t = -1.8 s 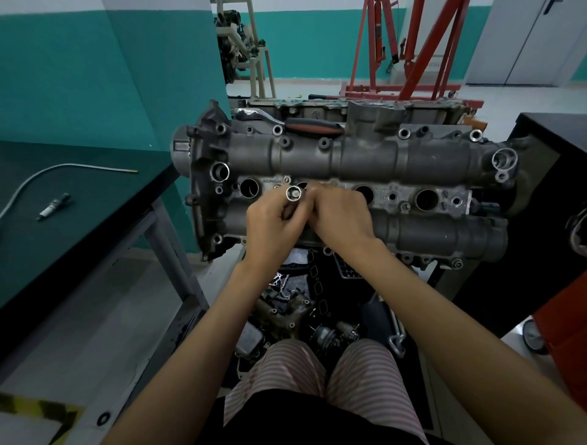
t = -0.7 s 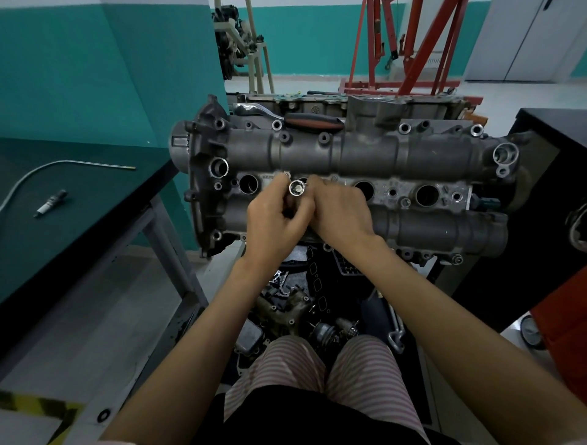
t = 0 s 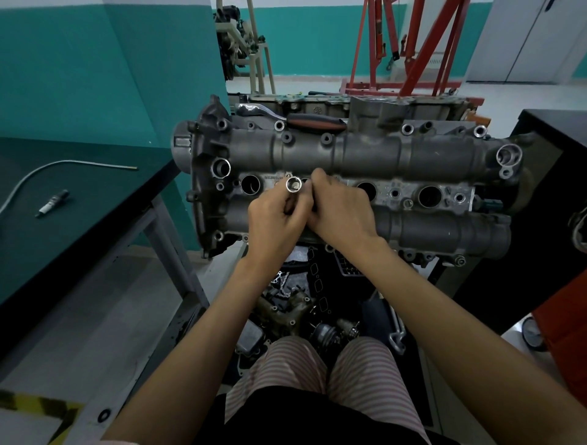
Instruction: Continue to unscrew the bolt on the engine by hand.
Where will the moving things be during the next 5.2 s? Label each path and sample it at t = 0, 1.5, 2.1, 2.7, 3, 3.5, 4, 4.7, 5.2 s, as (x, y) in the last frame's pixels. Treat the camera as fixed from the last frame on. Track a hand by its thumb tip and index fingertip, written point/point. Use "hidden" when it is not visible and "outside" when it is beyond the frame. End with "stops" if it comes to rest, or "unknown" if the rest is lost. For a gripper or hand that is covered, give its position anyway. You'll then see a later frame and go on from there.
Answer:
left hand: (303, 183)/(289, 210) (305, 185)/(288, 212) (310, 188)/(291, 207) (306, 183)/(290, 207) (310, 187)/(293, 205) (313, 185)/(291, 207) (315, 181)/(291, 205) (309, 190)/(294, 196) (310, 183)/(291, 197)

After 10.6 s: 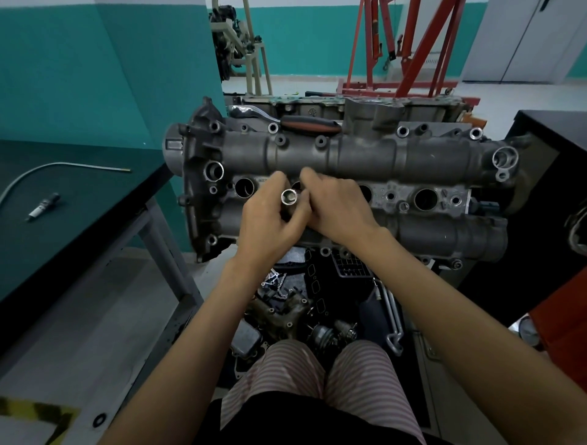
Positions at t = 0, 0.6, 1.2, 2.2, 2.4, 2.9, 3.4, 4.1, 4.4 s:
right hand: (295, 197)/(303, 188) (296, 197)/(308, 187) (297, 195)/(307, 188) (301, 194)/(309, 184) (307, 196)/(317, 190) (302, 192)/(314, 188) (296, 191)/(311, 187) (292, 193)/(312, 186) (295, 194)/(311, 192)

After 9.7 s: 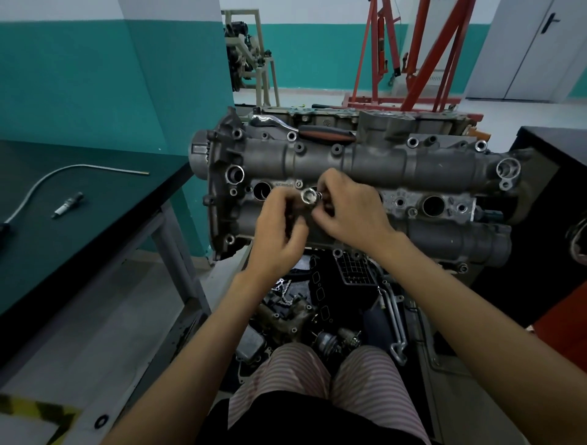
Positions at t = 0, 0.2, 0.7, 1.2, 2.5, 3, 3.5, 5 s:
left hand: (298, 211)/(302, 198) (293, 166)/(313, 152) (285, 159)/(295, 138) (280, 164)/(291, 145) (282, 193)/(292, 175) unknown
right hand: (318, 200)/(324, 188) (319, 201)/(315, 179) (310, 193)/(310, 164) (323, 164)/(320, 142) (313, 171)/(312, 153) unknown

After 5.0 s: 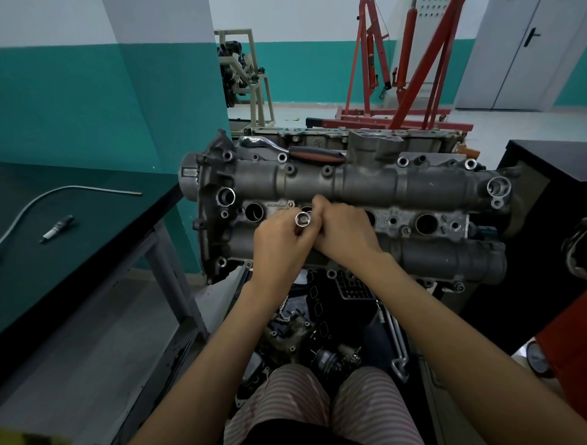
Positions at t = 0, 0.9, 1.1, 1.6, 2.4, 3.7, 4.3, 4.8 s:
left hand: (315, 208)/(296, 235) (315, 210)/(296, 235) (301, 218)/(297, 226) (309, 217)/(295, 231) (308, 215)/(301, 226) (306, 219)/(299, 233) (307, 217)/(296, 235) (312, 212)/(296, 237)

